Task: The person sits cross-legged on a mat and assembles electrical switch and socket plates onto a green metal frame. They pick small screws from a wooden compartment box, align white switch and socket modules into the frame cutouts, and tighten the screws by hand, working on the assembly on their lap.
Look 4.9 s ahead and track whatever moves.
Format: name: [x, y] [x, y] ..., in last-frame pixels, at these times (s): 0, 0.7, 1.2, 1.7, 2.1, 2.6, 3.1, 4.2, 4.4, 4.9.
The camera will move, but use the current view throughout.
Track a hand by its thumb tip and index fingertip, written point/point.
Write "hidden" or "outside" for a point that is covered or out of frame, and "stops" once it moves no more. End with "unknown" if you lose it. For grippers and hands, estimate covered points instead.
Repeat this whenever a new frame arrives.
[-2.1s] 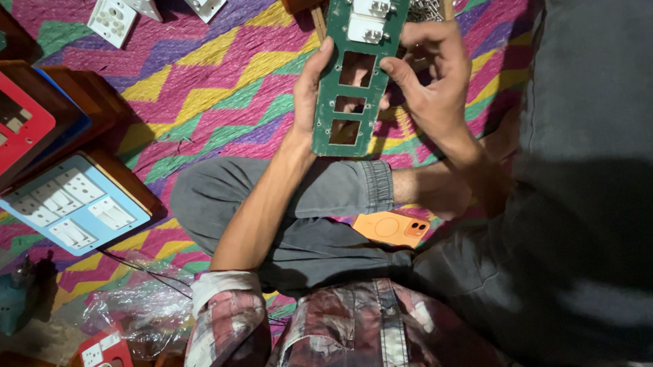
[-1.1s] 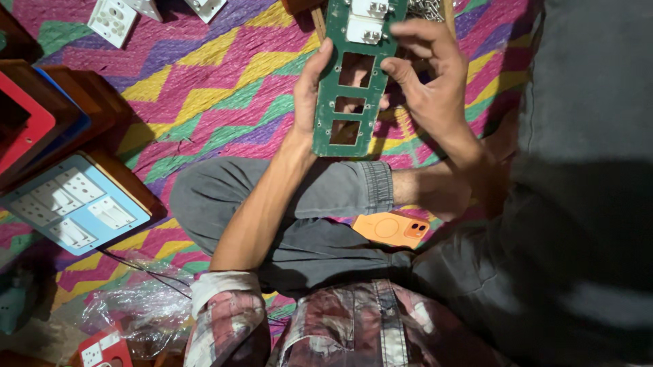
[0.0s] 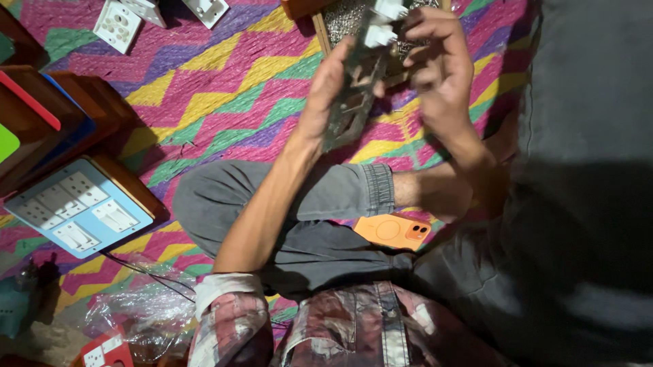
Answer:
green switchboard frame plate: [364, 67] [371, 78] [366, 78] [370, 77] [367, 74] [376, 73] [365, 73] [364, 68] [380, 62] [419, 81]
left hand: [338, 63]/[373, 45] [372, 64]/[380, 59] [371, 61]/[377, 57] [376, 66]/[377, 59] [374, 64]/[372, 55] [381, 72]/[378, 61] [373, 63]/[371, 53] [359, 55]/[362, 41] [370, 67]/[323, 20] [418, 124]/[422, 61]
right hand: [416, 62]/[418, 35] [383, 71]/[391, 62] [418, 48]/[419, 36] [422, 38]/[426, 31] [393, 68]/[404, 66] [385, 75]/[407, 53] [394, 70]/[392, 46] [385, 96]/[391, 71] [396, 109]/[395, 85] [457, 104]/[451, 75]

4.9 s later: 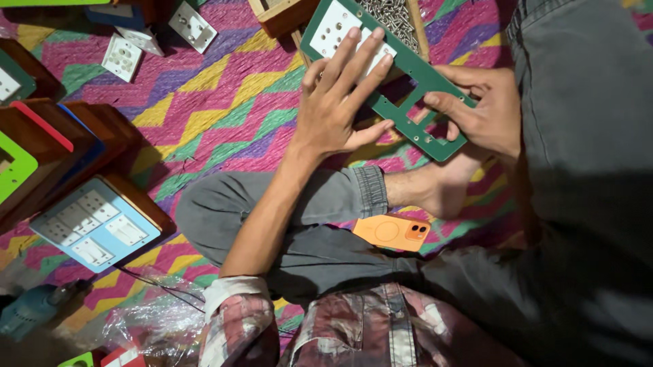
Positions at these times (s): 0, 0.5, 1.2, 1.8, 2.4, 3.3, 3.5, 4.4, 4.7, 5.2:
green switchboard frame plate: [390, 76] [397, 103] [267, 45] [292, 57] [351, 82] [369, 95] [367, 94] stops
left hand: [394, 118]/[388, 58] [373, 124]/[376, 76] [248, 49]/[277, 21] [249, 54]/[324, 41] [323, 89]/[370, 78] [338, 89]/[385, 92] [337, 89]/[383, 92] stops
right hand: [428, 96]/[421, 69] [443, 109]/[421, 91] [355, 72]/[350, 53] [342, 77]/[346, 73] [400, 80]/[401, 71] [395, 101]/[395, 96] [393, 103]/[395, 96] [393, 104]/[394, 95] [389, 103]/[391, 95] [386, 103]/[389, 93]

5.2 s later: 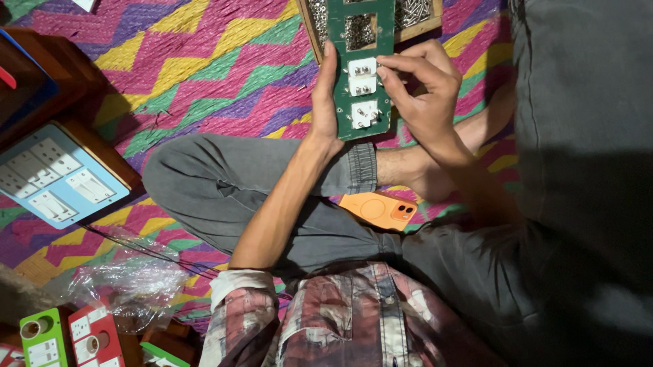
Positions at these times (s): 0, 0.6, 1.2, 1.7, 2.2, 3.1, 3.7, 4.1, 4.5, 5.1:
green switchboard frame plate: [361, 53] [351, 53] [347, 55] [347, 53] [348, 53] [349, 51] [354, 49] [366, 48] [429, 46] [398, 56]
left hand: [326, 47]/[374, 55] [313, 44]/[372, 43] [307, 48]/[366, 47] [309, 48]/[357, 43] [310, 48]/[357, 45] [313, 48]/[360, 44] [319, 53]/[375, 51] [378, 75]/[360, 44] [393, 129]/[406, 58] [287, 40]/[324, 15]
right hand: [379, 70]/[383, 59] [373, 78]/[376, 63] [369, 80]/[384, 63] [370, 83]/[375, 59] [370, 82]/[381, 64] [370, 85]/[378, 67] [378, 76]/[384, 63] [405, 72]/[388, 47] [379, 100]/[403, 45] [387, 97]/[390, 43]

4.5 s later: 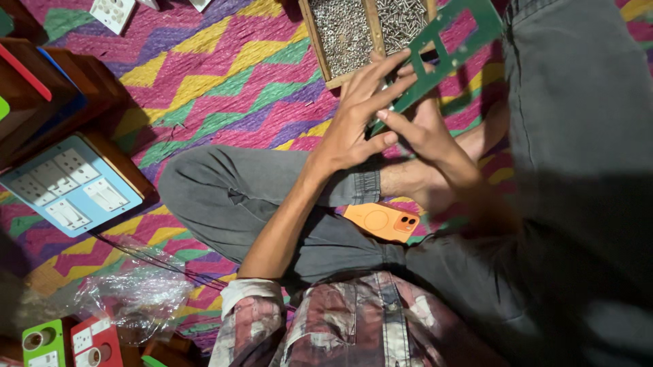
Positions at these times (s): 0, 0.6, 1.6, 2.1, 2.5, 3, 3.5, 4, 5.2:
green switchboard frame plate: [428, 63] [400, 72] [386, 115] [392, 104] [391, 109] [395, 114] [400, 116] [396, 110] [341, 66]
white socket module: hidden hidden hidden hidden hidden [396, 122] [406, 118] [395, 106] [337, 62]
left hand: [397, 137]/[408, 74] [299, 58]/[331, 36] outside unknown
right hand: [383, 113]/[405, 63] [390, 109]/[393, 60] [389, 135]/[385, 115] [396, 126]/[391, 106] [424, 105]/[393, 110] [440, 109]/[394, 101] [444, 118]/[398, 112] [433, 118]/[397, 113] [410, 30]/[396, 21]

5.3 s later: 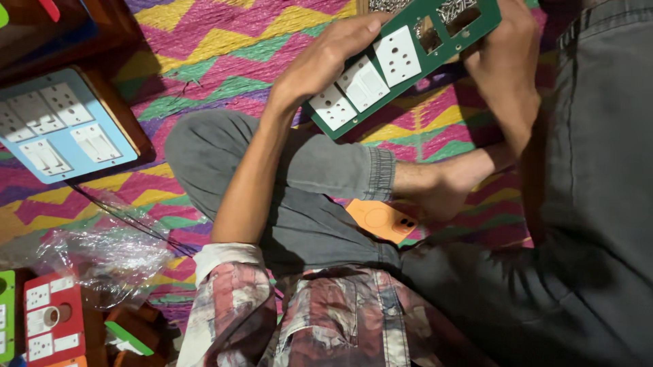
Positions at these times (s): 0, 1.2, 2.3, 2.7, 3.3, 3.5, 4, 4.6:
green switchboard frame plate: [400, 57] [401, 63] [404, 70] [404, 69] [402, 79] [400, 88] [400, 91] [400, 111]
white socket module: [397, 56] [401, 65] [404, 74] [403, 74] [403, 85] [403, 89] [403, 93] [401, 112]
left hand: [377, 28]/[400, 20] [381, 55]/[402, 28] [387, 63]/[406, 38] [390, 63]/[405, 38] [392, 66]/[409, 48] [394, 64]/[410, 50] [405, 57]/[407, 68] [411, 83]/[403, 96]
right hand: [471, 34]/[465, 22] [477, 27]/[473, 22] [427, 54]/[425, 50] [418, 57]/[416, 52] [410, 68]/[412, 62] [410, 73]/[411, 64] [407, 85]/[428, 46] [412, 100]/[428, 78]

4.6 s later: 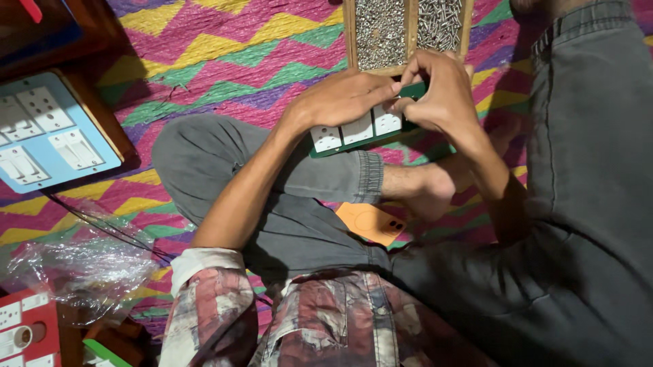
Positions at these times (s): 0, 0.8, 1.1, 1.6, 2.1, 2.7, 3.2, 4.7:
green switchboard frame plate: [386, 116] [414, 69] [416, 45] [306, 10] [305, 5] [318, 5] [374, 32] [375, 41]
white socket module: [387, 117] [411, 70] [403, 50] outside outside outside [379, 22] [380, 30]
left hand: [396, 89]/[389, 102] [380, 118]/[403, 40] [379, 94]/[389, 30] outside outside outside [343, 34]/[390, 41] [340, 38]/[389, 52]
right hand: [397, 106]/[412, 85] [491, 44]/[472, 66] [545, 37]/[481, 41] [385, 60]/[386, 39] [378, 54]/[374, 46] [383, 50]/[380, 42] [411, 49]/[419, 39] [387, 61]/[407, 39]

